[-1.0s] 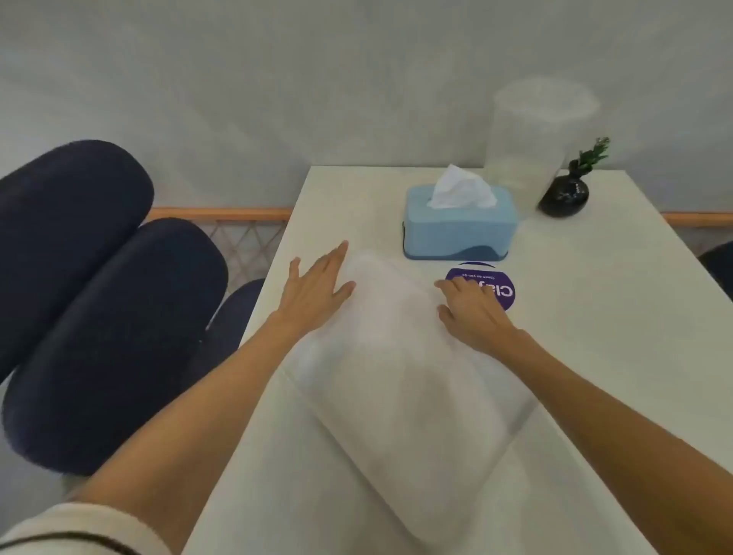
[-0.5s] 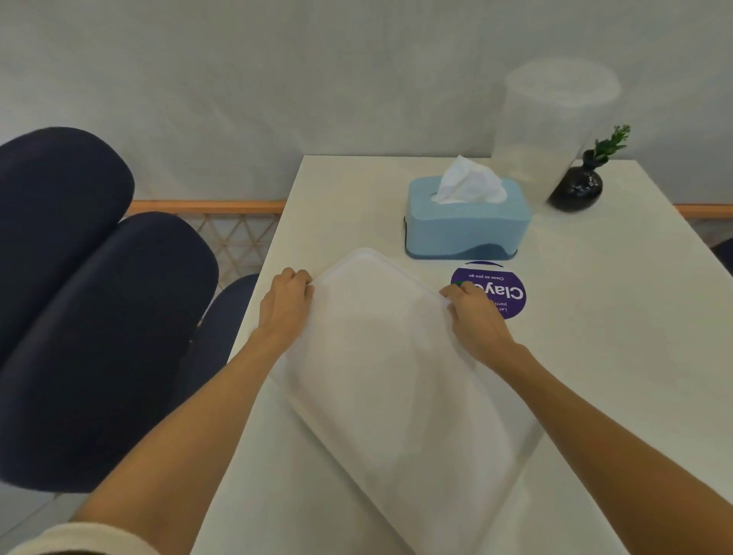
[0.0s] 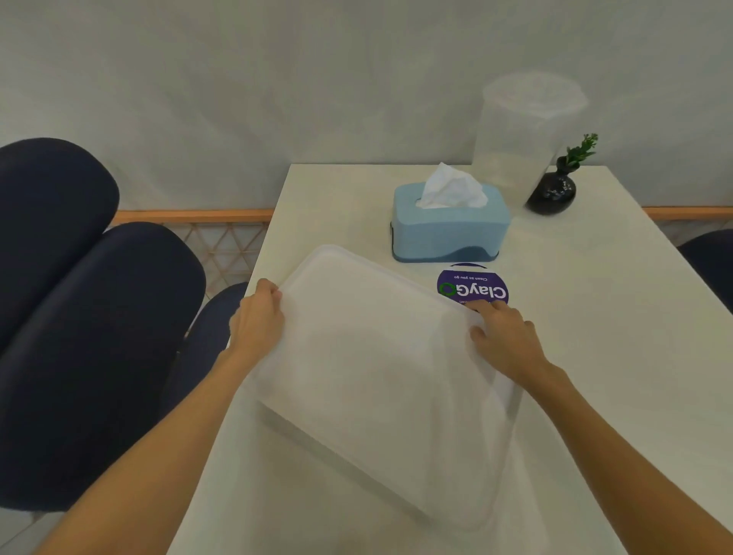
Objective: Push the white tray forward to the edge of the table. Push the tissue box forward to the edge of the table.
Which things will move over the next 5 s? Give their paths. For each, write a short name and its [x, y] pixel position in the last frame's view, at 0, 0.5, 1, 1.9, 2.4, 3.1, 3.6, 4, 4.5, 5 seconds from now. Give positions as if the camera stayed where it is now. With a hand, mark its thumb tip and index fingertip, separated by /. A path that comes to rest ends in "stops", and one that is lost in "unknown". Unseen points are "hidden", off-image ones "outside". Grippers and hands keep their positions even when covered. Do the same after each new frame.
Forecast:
white plastic tray: [384, 372] [385, 345] [379, 337] [380, 335] [370, 349] stops
light blue tissue box: [450, 221] [450, 221] [450, 221] [450, 221] [450, 221] [409, 213] [326, 180] [329, 175] [328, 169] [331, 168]
left hand: [272, 291]/[271, 293] [252, 312]/[252, 314] [243, 325]/[244, 327] [248, 321]/[240, 303] [391, 219]/[370, 220] [376, 201]/[362, 209] [291, 168]/[285, 174] [297, 160]/[291, 168] [298, 152]/[289, 163] [301, 152]/[289, 162]
right hand: [474, 325]/[472, 301] [510, 332]/[506, 324] [495, 310]/[487, 307] [493, 305]/[490, 298] [518, 219]/[528, 214] [448, 204]/[456, 203] [358, 169]/[371, 168] [357, 165]/[368, 165] [355, 158]/[366, 161] [362, 157]/[372, 168]

